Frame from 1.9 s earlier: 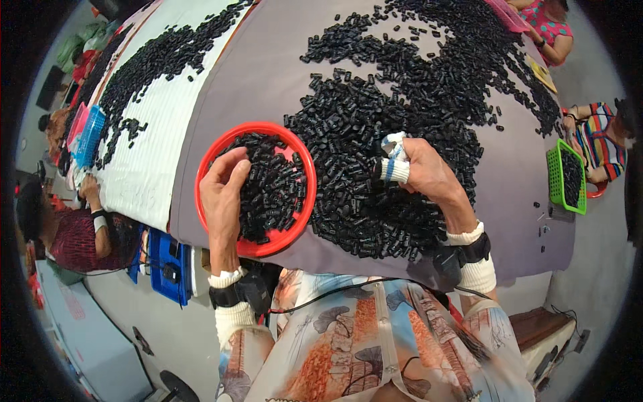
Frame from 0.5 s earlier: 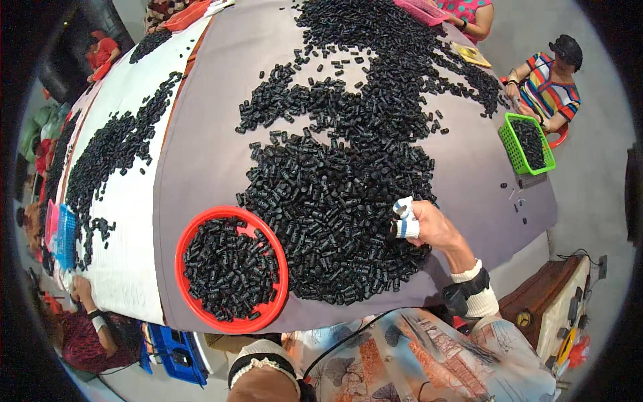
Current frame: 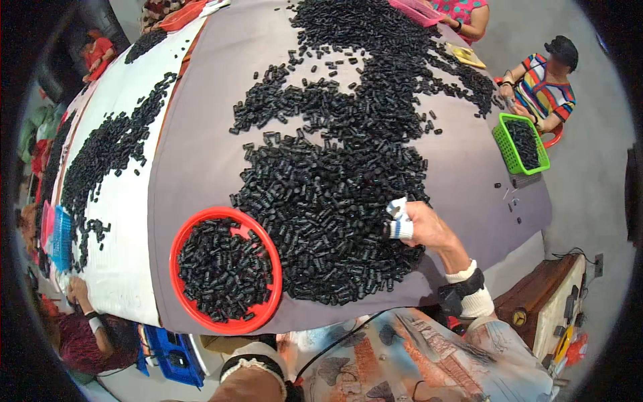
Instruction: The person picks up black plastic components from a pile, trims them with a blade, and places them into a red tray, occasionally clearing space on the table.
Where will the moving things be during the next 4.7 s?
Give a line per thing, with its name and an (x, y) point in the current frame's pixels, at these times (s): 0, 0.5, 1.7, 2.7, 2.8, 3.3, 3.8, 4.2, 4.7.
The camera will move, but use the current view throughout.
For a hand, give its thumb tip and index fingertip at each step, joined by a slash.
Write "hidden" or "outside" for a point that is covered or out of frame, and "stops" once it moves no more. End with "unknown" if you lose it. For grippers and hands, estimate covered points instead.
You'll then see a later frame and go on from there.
small metal blade: (394, 210) (399, 205) (393, 200) (388, 203) (392, 203) (383, 190) (375, 205) (369, 209) (320, 191)
right hand: (390, 226)/(394, 228) (390, 222)/(392, 221) (388, 216)/(393, 219) (382, 222)/(383, 220) (385, 220)/(387, 221) (384, 200)/(392, 209) (376, 213)/(380, 220) (372, 219)/(376, 223) (325, 210)/(323, 205)

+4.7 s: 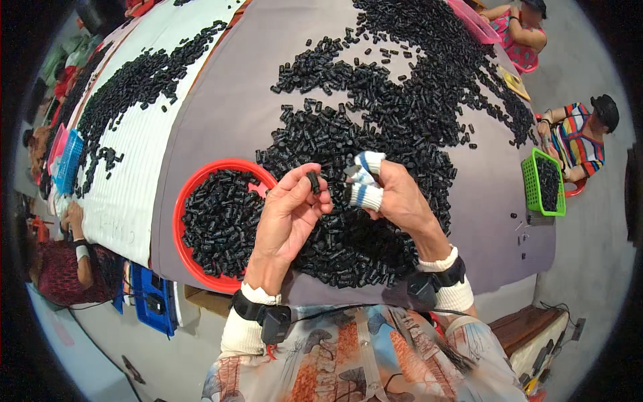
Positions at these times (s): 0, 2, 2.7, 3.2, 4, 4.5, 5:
small metal blade: (352, 171) (346, 176) (339, 186) (337, 192) (305, 181) (333, 186) (348, 187)
black plastic component: (313, 182) (336, 194) (332, 197) (331, 204) (288, 189) (328, 199) (342, 199)
left hand: (303, 179)/(315, 166) (330, 198)/(332, 179) (323, 190)/(332, 173) (322, 194)/(329, 178) (275, 186)/(283, 168) (318, 190)/(326, 173) (332, 191)/(340, 175)
right hand: (352, 191)/(351, 185) (344, 198)/(344, 198) (334, 222)/(347, 200) (331, 224)/(346, 205) (303, 216)/(317, 191) (330, 217)/(344, 198) (343, 219)/(356, 197)

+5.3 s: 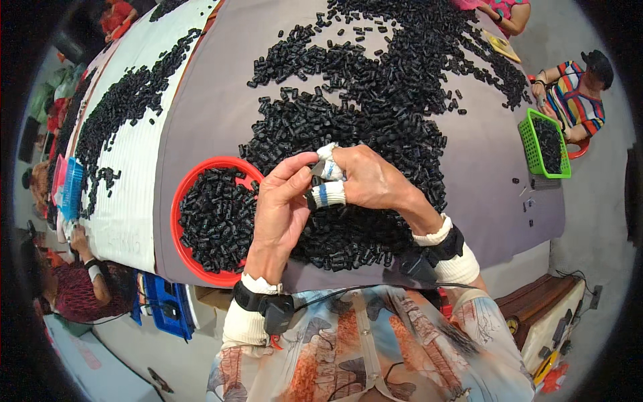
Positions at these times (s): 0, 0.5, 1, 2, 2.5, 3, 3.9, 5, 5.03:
small metal blade: (318, 168) (329, 161) (336, 160) (335, 168) (362, 137) (364, 165) (321, 145) (321, 162) (321, 162)
black plastic component: (314, 180) (315, 173) (321, 169) (319, 174) (216, 192) hidden hidden hidden hidden
left hand: (304, 170)/(310, 154) (305, 169)/(310, 152) (310, 169)/(310, 151) (315, 178)/(316, 162) (223, 200)/(216, 188) (308, 178)/(298, 168) (297, 175)/(307, 163) (303, 163)/(315, 151) (304, 163)/(316, 152)
right hand: (313, 198)/(327, 177) (321, 187)/(333, 180) (325, 185)/(335, 192) (334, 179)/(324, 196) (362, 146)/(362, 159) (369, 177)/(370, 186) (317, 167)/(318, 158) (317, 193)/(329, 176) (317, 193)/(330, 177)

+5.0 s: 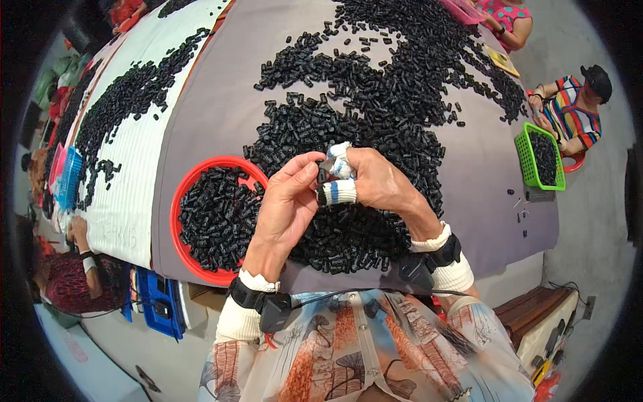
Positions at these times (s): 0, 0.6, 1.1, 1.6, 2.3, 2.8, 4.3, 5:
left hand: (310, 165)/(322, 154) (315, 168)/(321, 155) (314, 174)/(320, 155) (308, 175)/(314, 159) (307, 175)/(314, 159) (311, 176)/(317, 161) stops

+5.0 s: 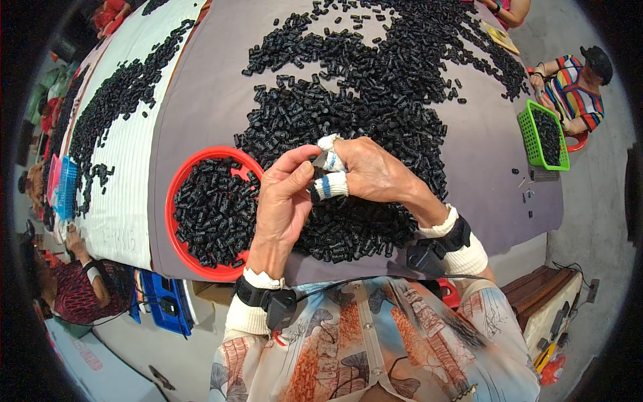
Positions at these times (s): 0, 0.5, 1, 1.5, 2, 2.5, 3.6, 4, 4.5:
small metal blade: (320, 160) (325, 152) (364, 147) (343, 143) (296, 155) (301, 157) (308, 156) (309, 157) (311, 150)
black plastic component: (316, 171) (242, 187) hidden hidden hidden hidden hidden hidden hidden
black plastic component: hidden hidden hidden (312, 158) (294, 168) (299, 169) (306, 166) (306, 169) (307, 162)
left hand: (307, 164)/(312, 148) (242, 188)/(239, 175) (318, 166)/(313, 157) (309, 161)/(312, 150) (280, 163)/(292, 146) (285, 162)/(295, 147) (294, 158)/(304, 145) stops
right hand: (316, 189)/(327, 169) (328, 170)/(331, 167) (371, 162)/(375, 158) (340, 166)/(348, 165) (300, 185)/(312, 174) (302, 185)/(315, 173) (306, 186)/(312, 174) (307, 192)/(318, 176) (306, 183)/(315, 173)

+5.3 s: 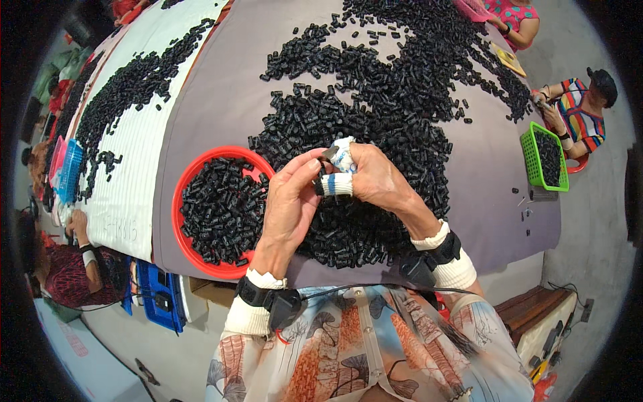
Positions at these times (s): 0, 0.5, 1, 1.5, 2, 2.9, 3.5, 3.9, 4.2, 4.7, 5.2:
small metal blade: (330, 153) (325, 155) (322, 161) (314, 165) (374, 142) (347, 139) (357, 153) (333, 141) (314, 147) (307, 152) (319, 154)
black plastic component: (325, 165) (316, 166) (319, 171) (299, 172) hidden hidden hidden hidden hidden hidden hidden
black plastic component: hidden hidden hidden hidden hidden hidden (326, 158) (307, 157) (305, 159) (302, 165) (315, 165)
left hand: (315, 162)/(323, 151) (307, 167)/(315, 151) (309, 167)/(319, 151) (287, 167)/(294, 155) (305, 177)/(299, 167) (302, 159)/(302, 157) (328, 161)/(321, 152) (296, 156)/(305, 148) (291, 153)/(305, 144) (289, 157)/(301, 146) (304, 155)/(314, 146)
right hand: (322, 184)/(328, 173) (319, 184)/(328, 173) (320, 190)/(333, 180) (317, 188)/(325, 176) (383, 163)/(383, 167) (350, 165)/(350, 165) (360, 174)/(361, 176) (331, 165)/(337, 161) (314, 179)/(324, 170) (308, 183)/(323, 175) (316, 185)/(327, 177)

